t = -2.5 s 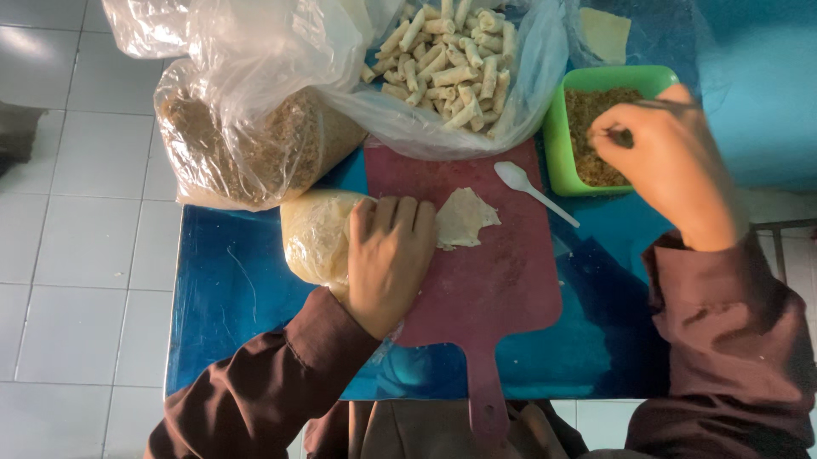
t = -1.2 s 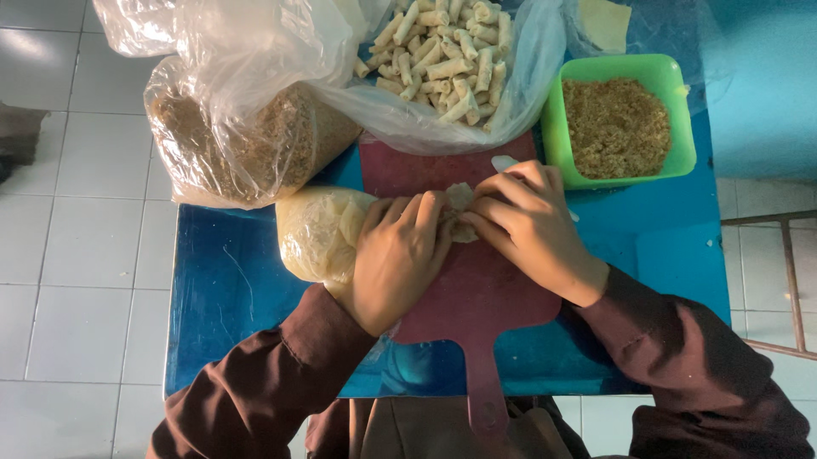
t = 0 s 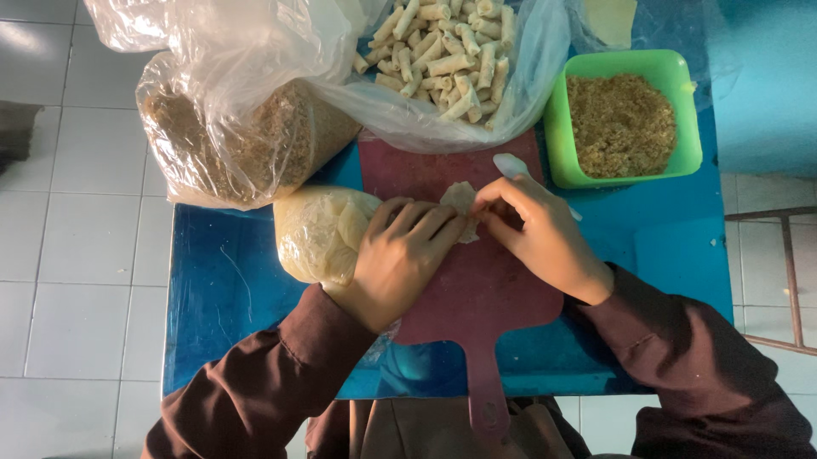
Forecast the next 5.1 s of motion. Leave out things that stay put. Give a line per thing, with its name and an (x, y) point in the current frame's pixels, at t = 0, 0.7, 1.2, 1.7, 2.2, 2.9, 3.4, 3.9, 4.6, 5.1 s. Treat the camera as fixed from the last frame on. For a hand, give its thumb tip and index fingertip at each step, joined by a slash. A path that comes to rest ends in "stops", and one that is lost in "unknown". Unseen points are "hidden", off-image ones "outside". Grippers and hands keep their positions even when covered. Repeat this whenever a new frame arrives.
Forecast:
small pastry wrapper (spring roll): (462, 209) (468, 208) (469, 207) (466, 207) (464, 206) (464, 201) (464, 197) stops
left hand: (442, 243)/(463, 216) (448, 249)/(472, 219) (449, 249)/(473, 218) (448, 247)/(470, 218) (453, 251)/(471, 231) (464, 225)/(455, 202) (457, 212)/(466, 188) (455, 209)/(466, 188) (449, 218)/(461, 188) (444, 215)/(456, 188)
right hand: (483, 221)/(480, 205) (497, 217)/(502, 202) (496, 220)/(505, 206) (487, 220)/(487, 204) (489, 231)/(476, 217) (477, 219)/(481, 209) (475, 217)/(470, 206) (474, 206)/(483, 196) (478, 210)/(475, 196) (476, 208)/(474, 196)

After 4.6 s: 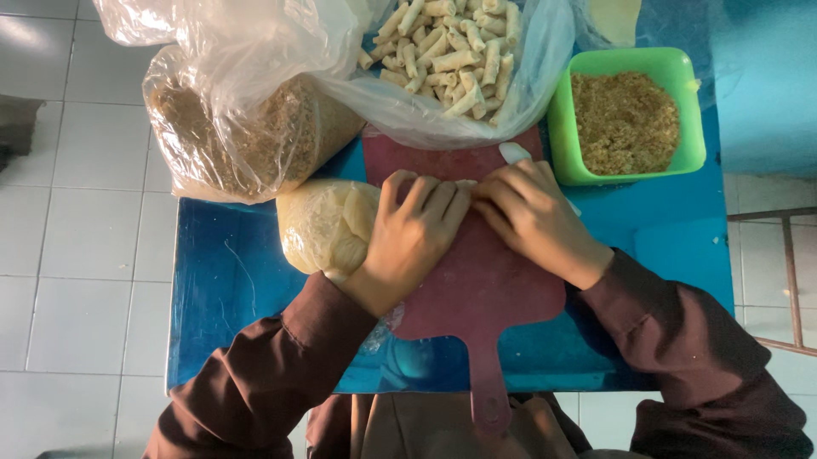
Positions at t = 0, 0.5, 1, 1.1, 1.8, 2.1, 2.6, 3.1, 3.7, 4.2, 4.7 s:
small pastry wrapper (spring roll): (467, 187) (467, 189) (460, 176) (459, 174) (498, 66) (530, 72) (523, 80) hidden hidden hidden hidden
clear plastic bag of rolled snacks: (448, 62) (448, 62) (448, 62) (448, 62) (448, 62) (448, 62) (448, 62) (448, 62) (453, 31) (459, 34) (448, 34)
left hand: (451, 215)/(464, 186) (446, 212)/(458, 186) (447, 200)/(454, 153) (445, 199)/(452, 148) (444, 228)/(474, 183) (463, 239)/(486, 206) (462, 243)/(481, 216) (397, 101)/(408, 62) (313, 3)/outside (354, 8)/outside outside
right hand: (480, 207)/(478, 193) (478, 205)/(477, 193) (484, 191)/(471, 177) (488, 192)/(469, 170) (529, 77)/(528, 57) outside (532, 86)/(520, 67) (543, 3)/outside outside (530, 79)/(537, 85) (439, 21)/(413, 19)

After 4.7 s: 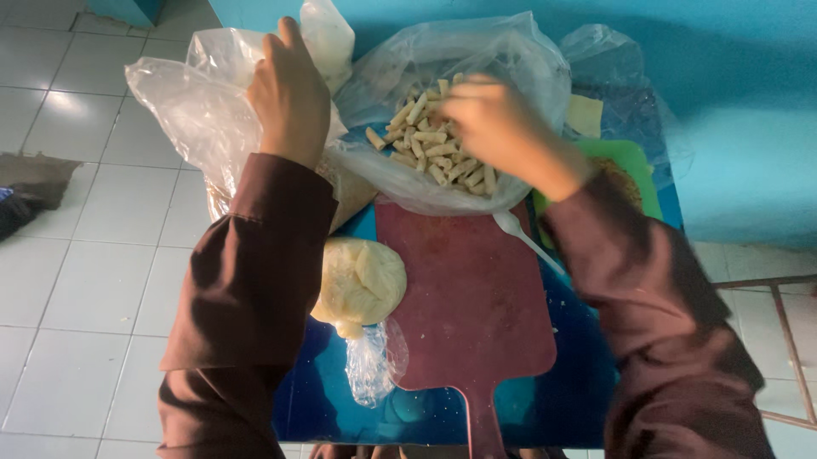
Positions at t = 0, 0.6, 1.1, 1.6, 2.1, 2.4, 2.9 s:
clear plastic bag of rolled snacks: (447, 125) (455, 123) (458, 122) (454, 110) stops
left hand: (302, 34)/outside (283, 18)/outside (398, 39)/outside (375, 86)/(374, 55) (455, 170)/(471, 100) (433, 143)/(437, 56) (461, 89)/(453, 44)
right hand: (440, 115)/(419, 113) (331, 101)/(318, 82) (435, 20)/outside (501, 137)/(492, 112) (458, 150)/(440, 119) (590, 30)/(575, 44) (533, 108)/(546, 75)

